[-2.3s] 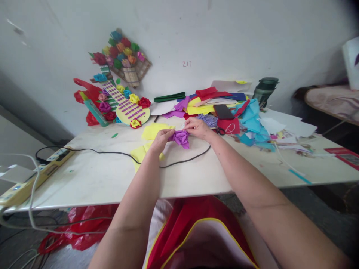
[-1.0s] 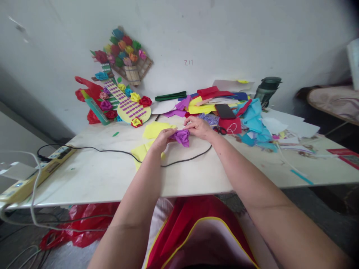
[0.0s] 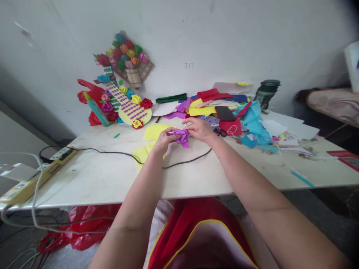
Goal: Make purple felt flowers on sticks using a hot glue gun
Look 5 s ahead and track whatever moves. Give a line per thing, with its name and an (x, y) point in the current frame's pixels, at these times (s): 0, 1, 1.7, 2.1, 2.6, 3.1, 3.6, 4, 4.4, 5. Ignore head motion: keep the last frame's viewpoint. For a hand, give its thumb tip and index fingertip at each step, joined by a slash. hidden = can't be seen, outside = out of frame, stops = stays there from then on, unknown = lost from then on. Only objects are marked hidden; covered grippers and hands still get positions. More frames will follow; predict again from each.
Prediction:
thin wooden stick: (187, 129) (199, 126) (199, 127) (198, 127) (199, 127) (200, 127) (202, 126) (204, 127) (204, 126) (210, 124)
right hand: (187, 130)/(182, 132) (191, 127)/(189, 128) (191, 129)/(188, 131) (191, 128)/(189, 130) (192, 129)/(191, 132) (194, 128)/(198, 133) (194, 128)/(199, 133) (195, 129)/(197, 132) (194, 128)/(196, 131) (200, 126)/(201, 126)

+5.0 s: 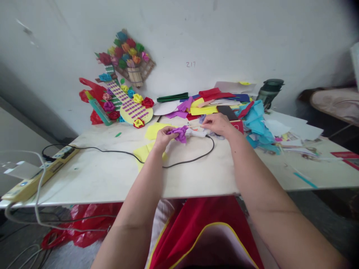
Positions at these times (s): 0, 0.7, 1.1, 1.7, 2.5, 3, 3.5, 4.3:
purple paper flower: (179, 134) (182, 131) (185, 135) (185, 143) (180, 141) stops
thin wooden stick: (212, 123) (192, 121) (189, 125) (186, 131) (179, 128) stops
left hand: (179, 134)/(176, 131) (182, 131)/(177, 125) (182, 130)/(183, 128) (185, 135)/(182, 137) (180, 132)/(179, 135) (181, 134)/(179, 136) (180, 133)/(180, 135) (178, 132)/(177, 135)
right hand: (202, 125)/(203, 126) (187, 124)/(190, 129) (188, 126)/(190, 130) unknown

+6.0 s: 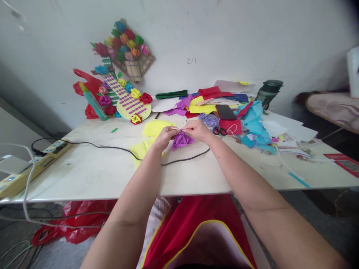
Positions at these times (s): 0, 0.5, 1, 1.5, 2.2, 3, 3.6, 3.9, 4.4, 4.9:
purple paper flower: (182, 140) (182, 139) (182, 139) (182, 138) (182, 136) (183, 131) stops
thin wooden stick: (181, 129) (181, 128) (182, 128) (182, 128) (183, 128) (187, 126) (189, 126) (189, 126) (191, 127) (197, 129)
left hand: (182, 132)/(179, 134) (183, 129)/(176, 135) (183, 130)/(175, 135) (182, 132)/(179, 134) (180, 127)/(178, 132) (184, 134)/(178, 124) (184, 134)/(181, 129) (183, 134)/(180, 129) (182, 132)/(180, 128) (183, 132)/(178, 123)

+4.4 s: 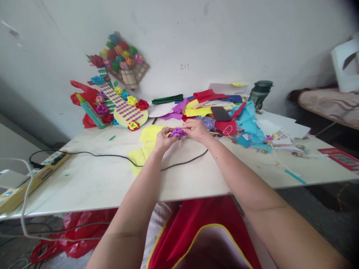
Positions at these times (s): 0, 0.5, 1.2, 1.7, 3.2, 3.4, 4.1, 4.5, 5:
purple paper flower: (178, 134) (178, 134) (179, 135) (179, 137) (170, 130) (170, 131) (172, 133) (181, 144) (181, 144)
thin wooden stick: (187, 131) (193, 132) (193, 131) (195, 130) (178, 116) (179, 117) (180, 122) (178, 122) (171, 113)
white hot glue gun: hidden hidden hidden hidden (195, 128) (202, 120) (194, 118) (197, 115) (193, 123)
left hand: (179, 137)/(176, 132) (180, 137)/(174, 128) (180, 137)/(179, 130) (177, 131)/(173, 140) (163, 125)/(161, 136) (163, 125)/(160, 137) (167, 127)/(167, 135) (165, 127)/(168, 131) (157, 123)/(161, 127)
right hand: (183, 129)/(179, 131) (182, 130)/(180, 131) (185, 130)/(181, 132) (184, 131)/(181, 134) (198, 132)/(198, 130) (199, 129)/(201, 127) (190, 131)/(197, 128) (193, 126)/(198, 126) (197, 131)/(193, 123)

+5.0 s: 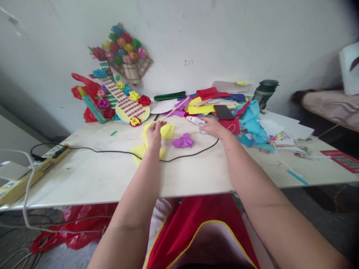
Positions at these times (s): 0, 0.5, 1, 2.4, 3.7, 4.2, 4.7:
purple paper flower: (183, 141) (183, 141) (183, 141) (182, 143) (183, 130) (176, 129) (177, 130)
thin wooden stick: (174, 110) (179, 112) (184, 121) (185, 129) (196, 119) (188, 119) (189, 122)
white hot glue gun: (196, 121) (187, 127) (187, 128) stops
left hand: (160, 120)/(163, 123) (163, 119)/(166, 124) (169, 121)/(170, 128) (178, 140)/(179, 135) (182, 135)/(181, 129) (177, 131)/(175, 129) (179, 132)/(178, 129)
right hand: (199, 129)/(195, 121) (192, 130)/(186, 123) (192, 123)/(192, 116) (187, 136)/(190, 138) (189, 126)/(191, 127) (189, 120)/(189, 126) (183, 127)/(185, 126)

